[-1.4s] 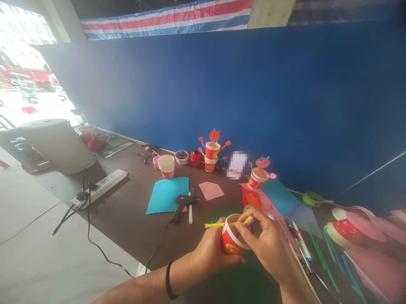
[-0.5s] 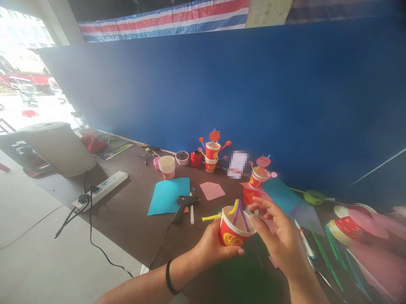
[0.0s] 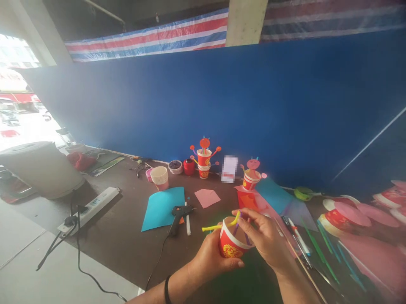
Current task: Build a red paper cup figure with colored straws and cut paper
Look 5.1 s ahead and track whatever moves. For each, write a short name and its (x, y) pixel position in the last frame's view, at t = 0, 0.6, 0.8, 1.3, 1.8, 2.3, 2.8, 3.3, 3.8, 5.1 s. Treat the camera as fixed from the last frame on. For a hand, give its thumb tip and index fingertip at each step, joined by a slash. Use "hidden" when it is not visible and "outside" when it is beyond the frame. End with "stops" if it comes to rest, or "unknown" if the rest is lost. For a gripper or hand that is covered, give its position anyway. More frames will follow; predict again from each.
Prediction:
red paper cup with yellow and purple straws: (233, 239) (237, 250) (250, 253) (244, 245) (242, 242) (234, 244) (243, 248) (244, 259) (239, 255) (243, 249)
left hand: (246, 268)/(238, 228) (233, 291)/(229, 228) (207, 250)/(215, 223) (250, 222)/(248, 219) (247, 218)/(247, 211) (248, 219)/(247, 216) (249, 228)/(241, 221) (251, 236)/(245, 229) (249, 229)/(245, 225) (242, 222)/(242, 221)
right hand: (238, 217)/(233, 212) (239, 221)/(233, 216) (247, 226)/(238, 218) (250, 221)/(250, 210) (249, 222)/(249, 225) (246, 222)/(245, 220) (249, 222)/(244, 218) (247, 230)/(250, 228) (248, 222)/(251, 223) (246, 218)/(245, 214)

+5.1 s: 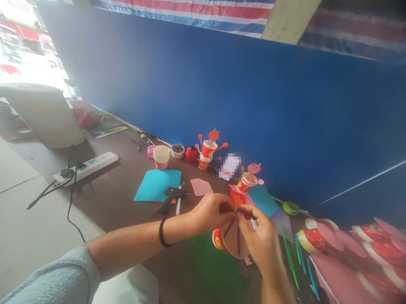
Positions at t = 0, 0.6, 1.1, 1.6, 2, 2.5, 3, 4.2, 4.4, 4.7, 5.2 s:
red paper cup with yellow and purple straws: (228, 238) (228, 231) (219, 224) (220, 226) (221, 231) (221, 228) (214, 227) (206, 237) (207, 238) (207, 237) (214, 226)
left hand: (235, 215)/(234, 214) (230, 202)/(227, 201) (225, 195)/(221, 194) (230, 229)/(232, 204) (231, 225)/(235, 217) (230, 203)/(233, 209) (228, 206)/(228, 210) (228, 222)/(227, 228) (227, 224)/(226, 226) (228, 217)/(226, 216) (223, 202)/(221, 203)
right hand: (239, 213)/(238, 209) (247, 212)/(244, 203) (233, 227)/(232, 228) (235, 228)/(233, 226) (235, 233)/(232, 229) (234, 234)/(232, 232) (230, 239)/(225, 245) (227, 243)/(228, 251) (227, 243)/(229, 252) (227, 241)/(229, 249) (232, 231)/(235, 230)

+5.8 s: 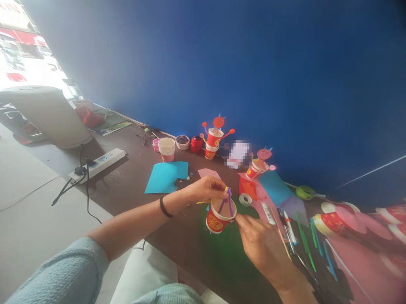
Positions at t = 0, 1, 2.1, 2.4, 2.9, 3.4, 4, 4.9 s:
red paper cup with yellow and purple straws: (219, 215) (235, 202) (240, 203) (240, 202) (242, 200) (240, 214) (238, 211) (272, 222)
left hand: (230, 196)/(229, 198) (232, 215)/(241, 204) (235, 208)/(237, 206) (233, 207)/(236, 204) (242, 211)/(241, 206) (248, 208)/(243, 209) (239, 205)/(236, 210) (272, 216)/(264, 219)
right hand: (244, 223)/(235, 225) (241, 213)/(238, 212) (247, 203)/(245, 200) (244, 203)/(242, 204) (245, 207)/(242, 201) (246, 202)/(245, 202) (239, 214)/(237, 215) (299, 245)/(296, 240)

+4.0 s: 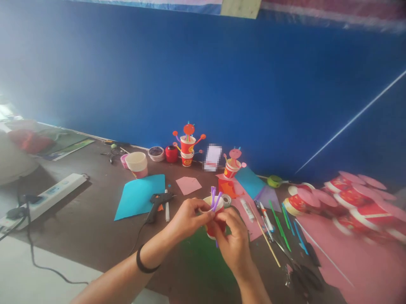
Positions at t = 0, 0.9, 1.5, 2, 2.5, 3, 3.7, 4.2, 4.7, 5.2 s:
red paper cup with yellow and purple straws: (214, 219) (248, 221) (234, 227) (230, 234) (223, 236) (224, 246) (224, 255) (220, 220) (221, 213) (223, 211)
black-handled scissors: (298, 270) (298, 270) (280, 252) (262, 233) (260, 229) (249, 236) (247, 240) (270, 252) (288, 261) (291, 260)
left hand: (215, 212)/(214, 218) (246, 215)/(241, 220) (226, 211)/(225, 215) (229, 213)/(226, 219) (224, 215)/(220, 218) (230, 224)/(222, 225) (234, 233)/(223, 231) (217, 205)/(216, 210) (222, 219)/(222, 217) (221, 224)/(222, 225)
right hand: (216, 221)/(214, 224) (272, 237)/(270, 232) unknown

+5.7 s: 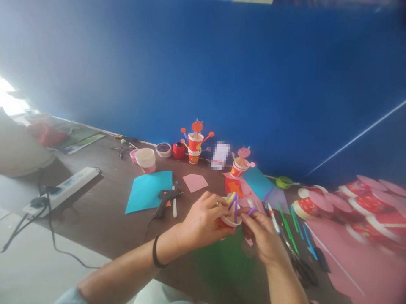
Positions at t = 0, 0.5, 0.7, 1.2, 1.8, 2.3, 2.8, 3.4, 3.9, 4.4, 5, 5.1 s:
red paper cup with yellow and purple straws: (232, 215) (225, 222) (222, 223) (221, 219) (215, 214) (214, 210) (213, 217) (214, 220) (214, 223) (214, 223) (220, 208) (221, 207)
left hand: (234, 233)/(233, 217) (231, 233)/(234, 223) (231, 229)/(232, 221) (229, 226)/(230, 217) (221, 218)/(224, 211) (219, 211)/(221, 207) (223, 210)/(223, 210) (224, 217)/(223, 213) (226, 216)/(225, 212) (225, 220)/(224, 214) (218, 221)/(228, 213) (220, 222)/(230, 212)
right hand: (241, 213)/(238, 215) (237, 212)/(231, 210) (234, 213)/(229, 207) (236, 212)/(229, 204) (231, 208)/(225, 205) (234, 208)/(229, 208) (227, 215)/(229, 218) (231, 217)/(229, 221) (229, 219)/(225, 218) (229, 218)/(226, 223) (226, 222)/(227, 225) (226, 222)/(227, 223)

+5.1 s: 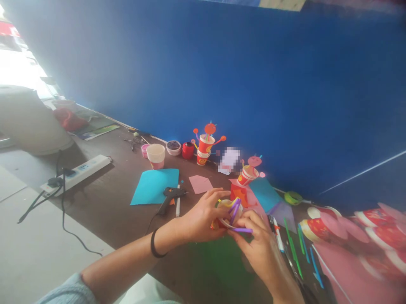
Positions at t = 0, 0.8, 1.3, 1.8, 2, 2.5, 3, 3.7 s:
red paper cup with yellow and purple straws: (227, 215) (231, 216) (235, 218) (234, 215) (232, 216) (221, 215) (163, 182) (139, 187)
left hand: (225, 230)/(237, 221) (229, 230)/(236, 223) (233, 231)/(236, 225) (229, 228)/(231, 223) (228, 228)/(229, 223) (223, 230)/(225, 222) (160, 194)/(160, 191) (135, 197)/(137, 194)
right hand: (231, 231)/(232, 231) (230, 227)/(232, 223) (244, 219)/(245, 216) (241, 217)/(244, 223) (240, 215)/(245, 228) (229, 214)/(235, 227) (200, 213)/(204, 214) (164, 209)/(173, 206)

